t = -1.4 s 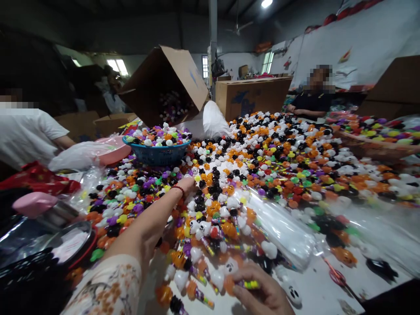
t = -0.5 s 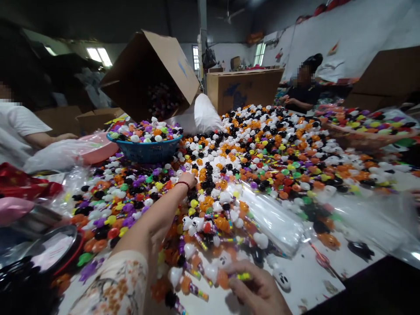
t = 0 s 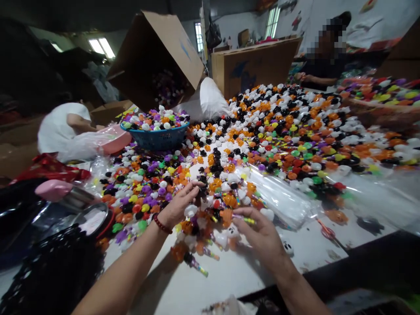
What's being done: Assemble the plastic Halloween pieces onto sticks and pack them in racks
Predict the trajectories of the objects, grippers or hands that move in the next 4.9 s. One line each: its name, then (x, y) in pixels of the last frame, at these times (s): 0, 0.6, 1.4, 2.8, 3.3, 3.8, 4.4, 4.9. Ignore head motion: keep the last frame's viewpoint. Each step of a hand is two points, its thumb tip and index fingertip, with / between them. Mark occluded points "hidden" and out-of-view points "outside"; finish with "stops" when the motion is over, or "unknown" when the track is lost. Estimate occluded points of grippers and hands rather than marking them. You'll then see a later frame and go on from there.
patterned stick with orange collar: (239, 218) (232, 235) (226, 245) hidden hidden hidden hidden hidden
black plastic Halloween head: (200, 185) (208, 234) (213, 252) hidden hidden hidden hidden hidden
white plastic ghost head: hidden hidden hidden hidden hidden hidden (187, 215) (197, 226)
patterned stick with black collar: hidden hidden hidden hidden (204, 166) (222, 210) (206, 225) (214, 226)
left hand: (200, 188)/(203, 186) (204, 226)/(211, 229) (213, 234)/(212, 247) (185, 239)/(191, 248) (190, 187)/(190, 189) unknown
right hand: (234, 218)/(233, 215) (227, 235)/(228, 231) (213, 245)/(217, 246) (195, 173)/(196, 170) (196, 172)/(199, 174) (209, 213)/(213, 221) (197, 228)/(203, 240) (201, 233)/(212, 244)

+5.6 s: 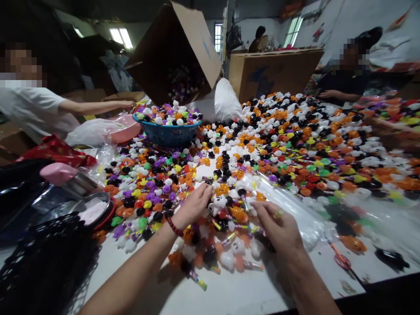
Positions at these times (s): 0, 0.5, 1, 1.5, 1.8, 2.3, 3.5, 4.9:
patterned stick with orange collar: hidden hidden (241, 217) (238, 228) (238, 231) (238, 236) hidden hidden
black plastic Halloween head: hidden (219, 170) (207, 208) (212, 229) (217, 231) (222, 241) hidden hidden
black plastic Halloween head: hidden hidden hidden hidden hidden hidden (196, 175) (193, 254)
left hand: (211, 186)/(210, 194) (223, 172)/(221, 169) (210, 195)/(215, 204) (214, 211)/(217, 224) (218, 212)/(217, 226) (226, 214)/(223, 229) (202, 177)/(202, 176) (186, 241)/(201, 241)
right hand: (254, 205)/(249, 205) (253, 216)/(242, 223) (236, 217)/(235, 213) (230, 227)/(232, 226) (229, 231)/(231, 229) (229, 236)/(229, 236) (218, 175)/(216, 176) (208, 252)/(212, 243)

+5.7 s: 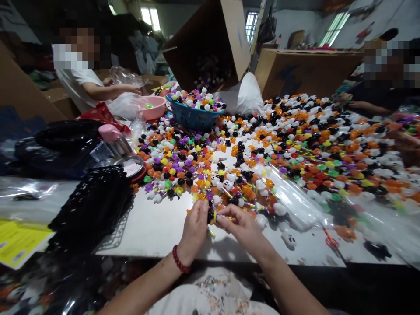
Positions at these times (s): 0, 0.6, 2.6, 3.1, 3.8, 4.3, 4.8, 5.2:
black plastic grid rack: hidden hidden hidden hidden (194, 223) (209, 223) (207, 225) (210, 231)
white ghost stick toy: (289, 240) (289, 240) (289, 240) (289, 240) (289, 240) (248, 215) (219, 206) (199, 195)
left hand: (207, 202)/(209, 214) (197, 215)/(193, 207) unknown
right hand: (216, 218)/(217, 218) (246, 181)/(244, 182) (233, 239)/(229, 228) (286, 232)/(284, 222) (263, 234)/(261, 220) (264, 223)/(260, 222) (218, 223)/(219, 225) (192, 207)/(194, 206)

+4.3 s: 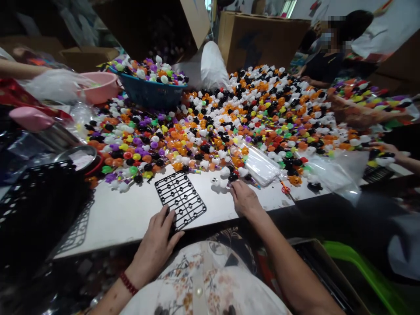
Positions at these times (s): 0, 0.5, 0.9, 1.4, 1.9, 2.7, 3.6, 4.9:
black plastic grid rack: (180, 199) (180, 202) (182, 207) (183, 203) (183, 204) (182, 205) (184, 208) (188, 202)
white ghost stick toy: (218, 185) (186, 181) (166, 176) (158, 179) (154, 183) (155, 183) (156, 185) (157, 187)
orange pumpkin stick toy: hidden hidden hidden hidden hidden hidden (178, 172) (163, 176)
left hand: (180, 229)/(176, 211) (180, 223)/(176, 208) (185, 227)/(181, 213) (186, 227)/(181, 212) (189, 226)/(182, 212) (188, 223)/(182, 208) (159, 193)/(159, 198) (159, 195)/(160, 195)
right hand: (232, 188)/(229, 189) (188, 197)/(190, 199) (161, 188)/(164, 188) (158, 189)/(159, 189) (157, 191)/(156, 189) (166, 184)/(163, 182) (169, 185)/(171, 185) (199, 166)/(195, 168)

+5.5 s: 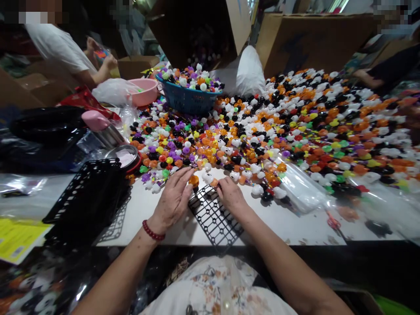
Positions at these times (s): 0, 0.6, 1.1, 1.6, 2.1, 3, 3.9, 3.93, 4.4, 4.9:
black plastic grid rack: (215, 216) (214, 216) (217, 218) (222, 218) (221, 216) (221, 216) (217, 211) (216, 210) (221, 200) (222, 199)
white ghost stick toy: (207, 177) (209, 175) (206, 178) hidden hidden hidden (198, 176) stops
white-headed stick toy: hidden hidden hidden hidden (235, 168) (222, 173) (203, 168) stops
black-headed stick toy: hidden hidden hidden hidden hidden hidden (227, 161) (227, 161) (217, 178) (206, 195)
left hand: (190, 186)/(195, 171) (194, 187)/(199, 173) (198, 186)/(202, 172) (212, 186)/(217, 172) (210, 182)/(214, 174) (210, 183)/(215, 175) (210, 231)/(213, 216) (211, 230)/(214, 215) (219, 222)/(219, 208) (198, 218)/(204, 211)
right hand: (218, 188)/(217, 187) (204, 188)/(203, 184) (205, 189)/(202, 187) (244, 182)/(240, 181) (231, 181)/(229, 182) (215, 183)/(212, 182) (233, 170)/(231, 169) (232, 171)/(230, 170) (212, 191)/(212, 189) (200, 207)/(200, 206)

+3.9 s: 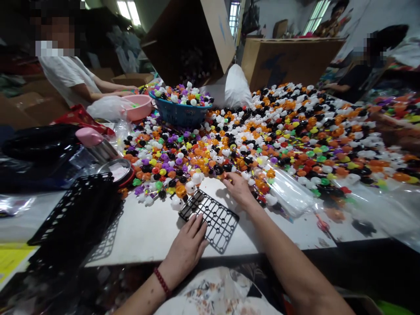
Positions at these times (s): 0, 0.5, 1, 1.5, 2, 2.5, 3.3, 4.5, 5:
black plastic grid rack: (210, 220) (214, 209) (215, 208) (215, 207) (213, 208) stops
black-headed stick toy: (218, 171) (209, 187) (199, 205) (191, 213) (188, 212) (190, 217) hidden hidden hidden
white skull stick toy: hidden hidden hidden hidden (250, 199) (216, 195) hidden (204, 194) (195, 198)
left hand: (205, 241)/(207, 225) (213, 232)/(212, 218) (191, 229)/(197, 222) (190, 231)/(196, 223) (190, 231)/(194, 219) (183, 234)/(187, 227) (191, 223)/(197, 201) (188, 220)/(197, 202) (186, 217)/(191, 194)
right hand: (224, 179)/(222, 179) (205, 201)/(204, 199) (194, 217)/(193, 217) (197, 219)/(194, 219) (252, 184)/(253, 183) (229, 196)/(226, 196) (194, 199)/(192, 204) (194, 206)/(195, 205) (195, 208)/(192, 202)

